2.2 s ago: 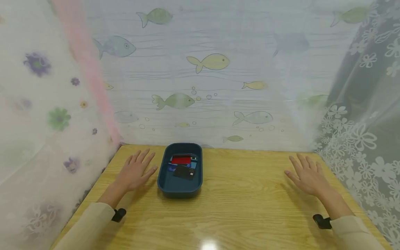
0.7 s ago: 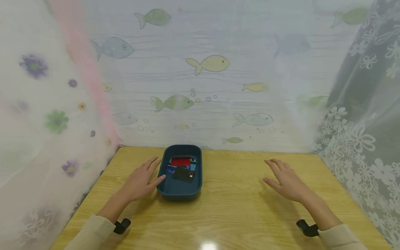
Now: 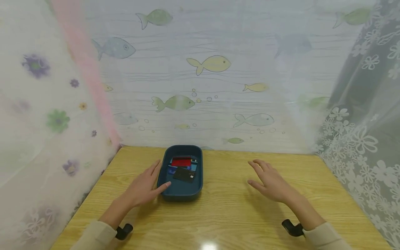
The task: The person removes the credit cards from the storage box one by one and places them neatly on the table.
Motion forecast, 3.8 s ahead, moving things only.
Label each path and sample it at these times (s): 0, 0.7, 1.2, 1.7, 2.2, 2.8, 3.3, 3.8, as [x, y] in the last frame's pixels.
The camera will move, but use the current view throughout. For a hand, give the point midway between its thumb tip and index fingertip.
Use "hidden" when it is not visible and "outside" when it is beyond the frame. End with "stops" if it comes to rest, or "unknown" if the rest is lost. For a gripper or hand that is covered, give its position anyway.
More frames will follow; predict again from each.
right hand: [246, 171] [226, 171] [215, 170] [205, 170] [195, 173] [187, 174] [180, 175] [178, 178]

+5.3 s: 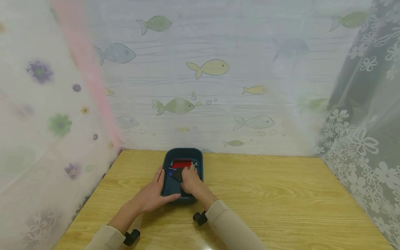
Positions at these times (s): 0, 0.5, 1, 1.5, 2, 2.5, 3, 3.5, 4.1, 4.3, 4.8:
black credit card: [179, 175] [179, 176] [178, 175] [177, 175] [176, 174] [181, 172] [184, 170] [189, 169] [195, 169] [197, 168] [202, 167]
right hand: [182, 176] [183, 175] [181, 173] [179, 169] [178, 168] [183, 166] [188, 166] [193, 165] [199, 165] [200, 164] [205, 162]

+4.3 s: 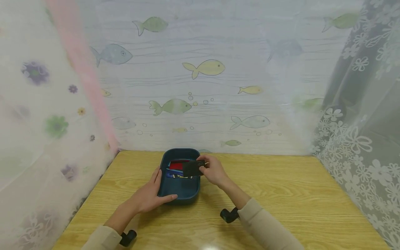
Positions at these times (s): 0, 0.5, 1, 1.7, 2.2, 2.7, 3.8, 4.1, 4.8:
black credit card: [194, 168] [199, 167] [205, 165] [213, 162] [214, 161] [214, 161] [213, 165] stops
right hand: [197, 164] [202, 162] [209, 161] [217, 158] [218, 157] [217, 158] [215, 162] stops

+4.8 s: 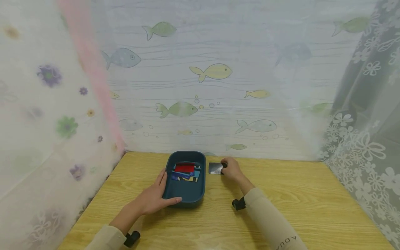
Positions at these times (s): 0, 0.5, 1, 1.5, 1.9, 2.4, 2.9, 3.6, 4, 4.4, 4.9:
right hand: [220, 166] [220, 167] [220, 167] [219, 166] [217, 166] [212, 167] [204, 168] [188, 168] [183, 168] stops

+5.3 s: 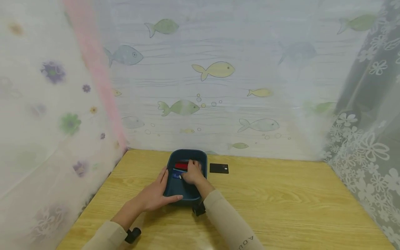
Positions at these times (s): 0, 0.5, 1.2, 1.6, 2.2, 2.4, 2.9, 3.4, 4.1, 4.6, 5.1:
red credit card with black stripe: [182, 165] [181, 168] [181, 170] [180, 170] [179, 172] [180, 172] [180, 174] [181, 171] [180, 169] [184, 166] [188, 166]
right hand: [184, 166] [184, 170] [181, 173] [180, 172] [180, 175] [181, 175] [182, 171] [182, 167] [182, 165] [184, 162] [189, 162]

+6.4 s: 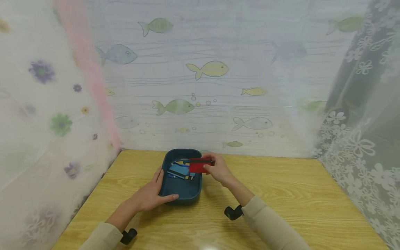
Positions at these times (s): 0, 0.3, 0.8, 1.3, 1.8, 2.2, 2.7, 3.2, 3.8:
red credit card with black stripe: [201, 165] [205, 166] [212, 166] [221, 166] [231, 166] [234, 167] stops
right hand: [200, 162] [205, 162] [213, 162] [222, 162] [232, 162] [235, 163] stops

